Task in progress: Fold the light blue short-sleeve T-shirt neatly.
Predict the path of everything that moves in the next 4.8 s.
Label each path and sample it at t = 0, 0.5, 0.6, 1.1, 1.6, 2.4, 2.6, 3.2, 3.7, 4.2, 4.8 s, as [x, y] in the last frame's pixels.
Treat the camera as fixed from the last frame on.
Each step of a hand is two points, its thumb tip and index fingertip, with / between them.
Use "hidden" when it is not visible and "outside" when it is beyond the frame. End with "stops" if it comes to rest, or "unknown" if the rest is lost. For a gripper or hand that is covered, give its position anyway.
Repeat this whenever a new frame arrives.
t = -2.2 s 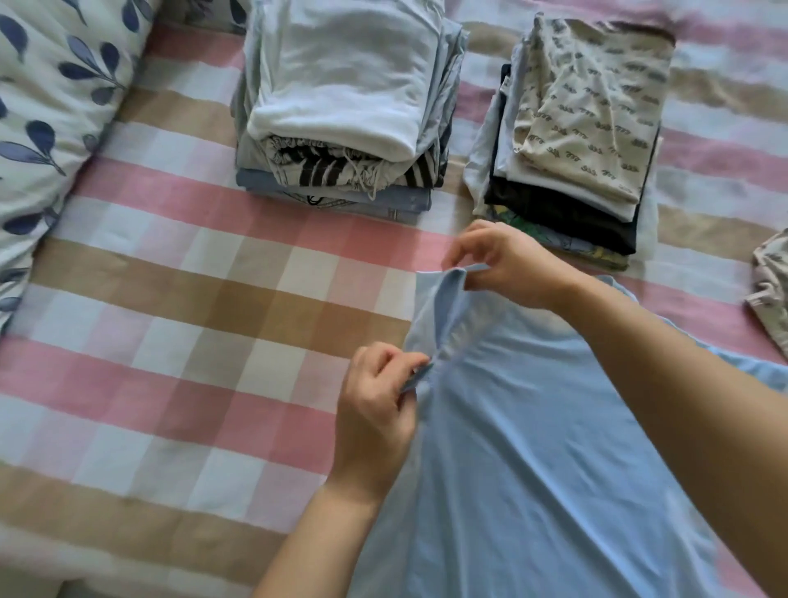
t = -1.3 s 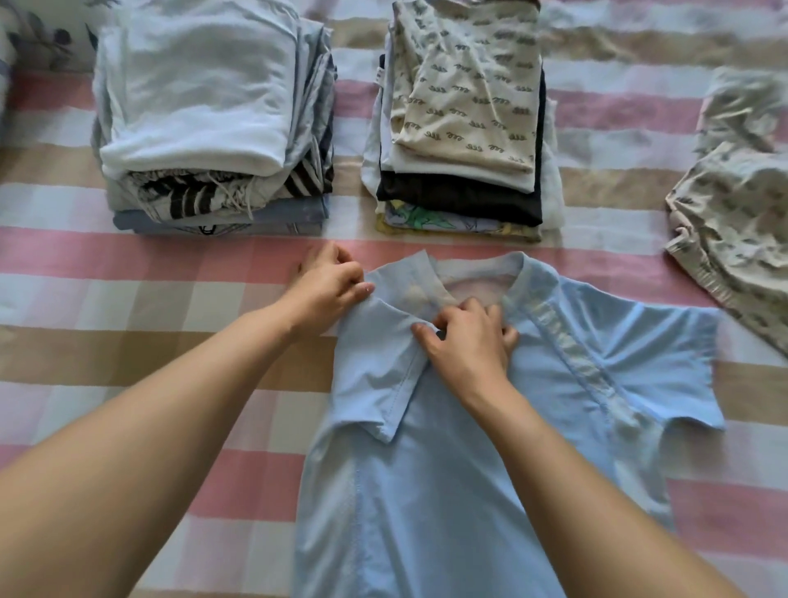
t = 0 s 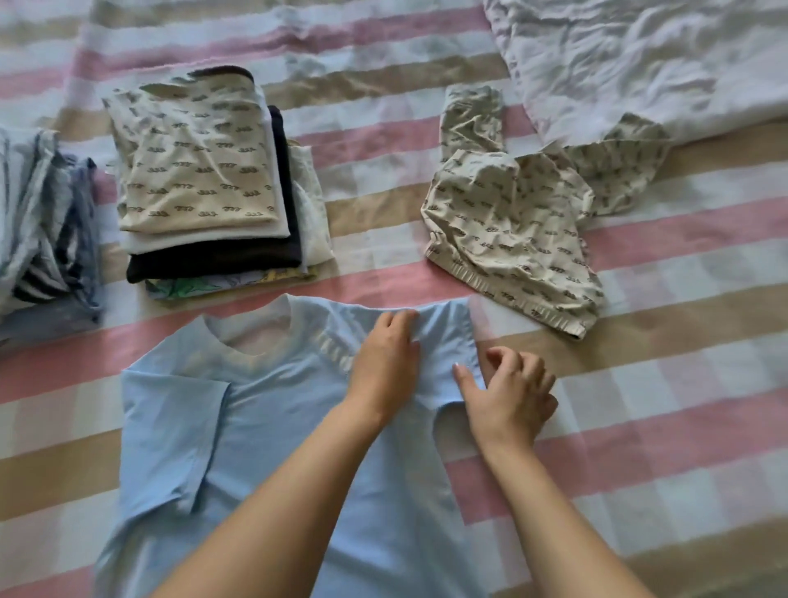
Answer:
light blue short-sleeve T-shirt: [289, 469] [294, 449] [293, 441] [285, 497] [306, 494] [281, 535] [298, 514] [271, 489] [276, 476] [280, 470] [265, 472]
left hand: [409, 339]/[414, 310] [452, 311]/[453, 309] [446, 313]/[447, 308] [303, 404]/[320, 403] [350, 332]/[350, 309] [201, 596]/[200, 555] outside outside outside outside [69, 526]/[68, 538]
right hand: [458, 366]/[493, 355] [474, 364]/[483, 369] [476, 359]/[484, 366] [341, 456]/[346, 452] [400, 449]/[398, 418] outside/[447, 591] outside [453, 498]/[455, 502] [434, 595]/[430, 551] [475, 527]/[455, 518] [445, 401]/[427, 406]

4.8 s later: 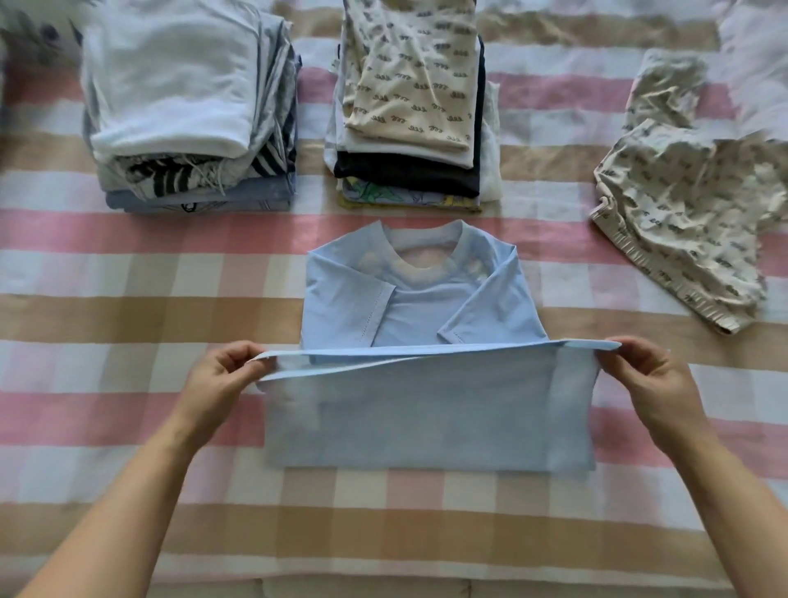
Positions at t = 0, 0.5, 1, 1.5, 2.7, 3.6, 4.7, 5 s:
light blue short-sleeve T-shirt: [425, 364] [422, 326] [418, 328] [410, 322] [396, 316] [338, 324] [355, 304] [388, 51]
left hand: [267, 359]/[274, 366] [290, 260]/[302, 261] [287, 260]/[284, 255] [540, 273]/[527, 268] [499, 259]/[508, 255] [294, 265]/[287, 253] [317, 267]/[320, 259] outside
right hand: [596, 350]/[588, 347] [552, 243]/[555, 249] [561, 353]/[578, 344] [560, 382]/[576, 382] [508, 389]/[539, 381] [274, 408]/[271, 404] [406, 262]/[398, 272] outside

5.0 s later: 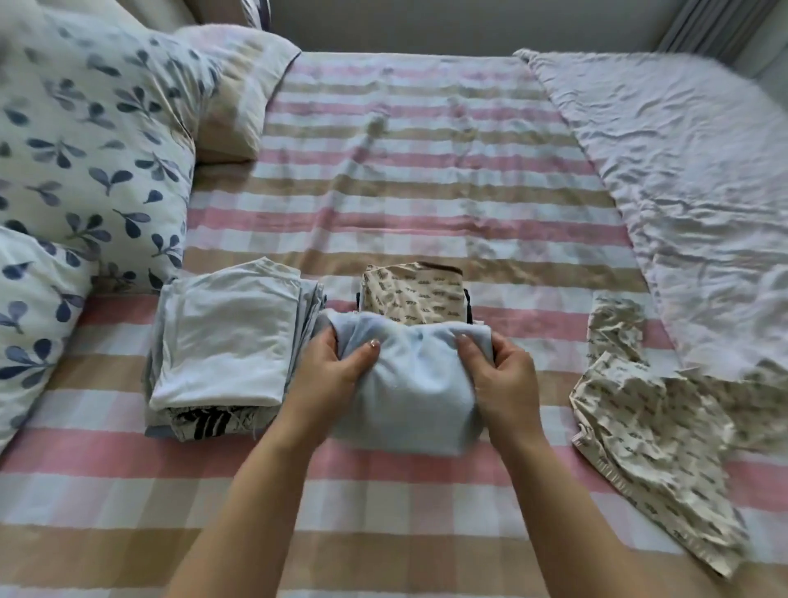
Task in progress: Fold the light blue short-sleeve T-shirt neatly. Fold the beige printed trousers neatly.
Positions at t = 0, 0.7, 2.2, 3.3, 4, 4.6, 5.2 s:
light blue short-sleeve T-shirt: [406, 382] [416, 319] [447, 369] stops
left hand: [379, 343]/[372, 326] [390, 337]/[374, 316] [611, 495]/[600, 451] unknown
right hand: [457, 334]/[450, 348] [453, 341]/[453, 345] [693, 555]/[674, 507] unknown

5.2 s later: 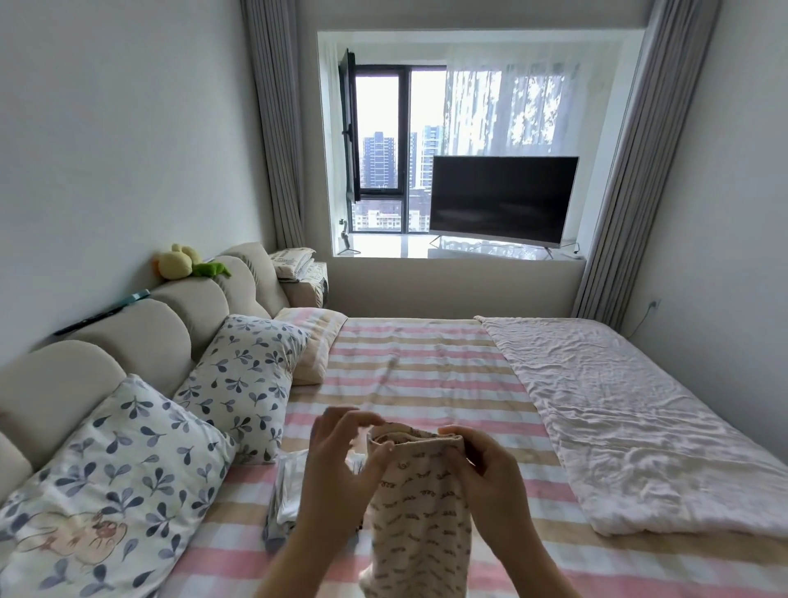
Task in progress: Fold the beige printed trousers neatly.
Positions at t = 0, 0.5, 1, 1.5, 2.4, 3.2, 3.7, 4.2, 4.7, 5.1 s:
beige printed trousers: [419, 518] [432, 492] [436, 475] [442, 449] [432, 454] outside outside outside stops
left hand: [390, 442]/[389, 430] [402, 441]/[416, 432] [414, 413]/[408, 406] [419, 371]/[419, 367] [414, 424]/[414, 424] outside outside outside outside outside
right hand: [441, 445]/[434, 437] [458, 422]/[448, 417] [472, 399]/[467, 392] [467, 368]/[468, 364] [452, 420]/[454, 423] outside outside outside outside outside

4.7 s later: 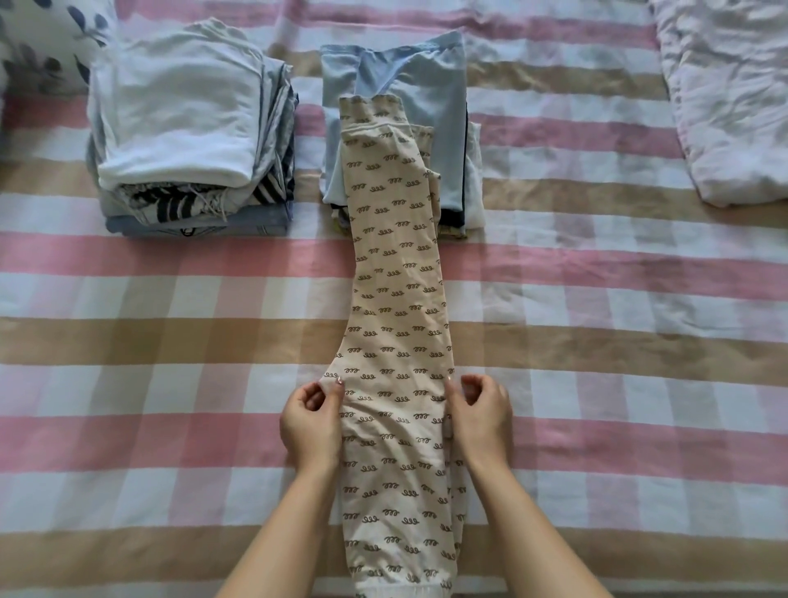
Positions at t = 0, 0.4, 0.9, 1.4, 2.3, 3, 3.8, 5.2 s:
beige printed trousers: [396, 351] [392, 354] [395, 352] [394, 377] [399, 384] [402, 389] [397, 331] [404, 299]
left hand: [338, 380]/[332, 386] [337, 400]/[321, 388] [352, 534]/[372, 498] outside [357, 471]/[335, 449] [377, 410]/[357, 388] [361, 230]/[358, 224] [390, 210]/[392, 209]
right hand: [447, 376]/[459, 379] [453, 387]/[458, 379] [464, 533]/[442, 485] outside/[436, 595] [442, 468]/[449, 460] [426, 400]/[428, 396] [410, 233]/[424, 235] [430, 213]/[438, 210]

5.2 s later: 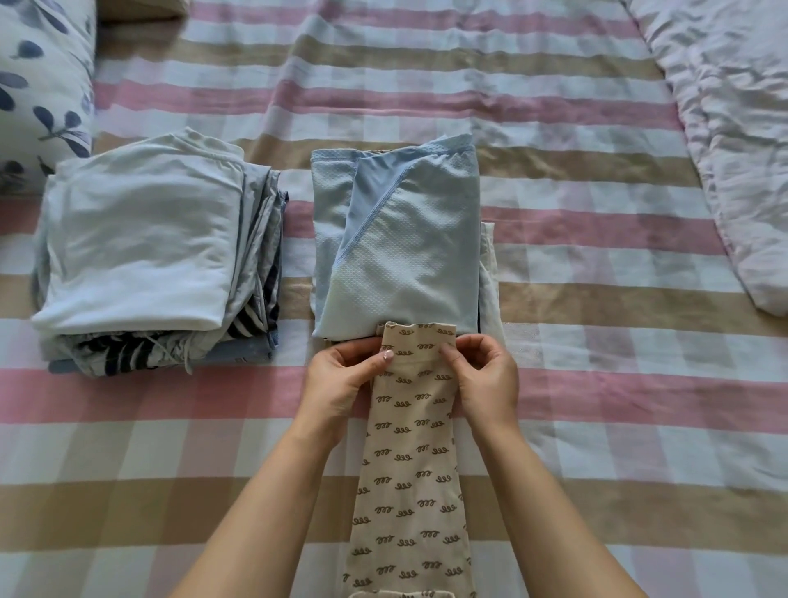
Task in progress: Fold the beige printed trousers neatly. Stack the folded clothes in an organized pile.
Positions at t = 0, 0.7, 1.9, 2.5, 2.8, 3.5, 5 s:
beige printed trousers: [411, 469] [412, 597] outside outside outside [404, 232] [401, 246]
left hand: [393, 354]/[394, 344] [378, 389]/[386, 381] outside/[400, 545] outside outside [368, 229]/[338, 192] [390, 223]/[356, 244]
right hand: [440, 343]/[450, 344] [439, 390]/[450, 384] outside/[440, 546] outside outside [443, 224]/[453, 214] [428, 242]/[488, 254]

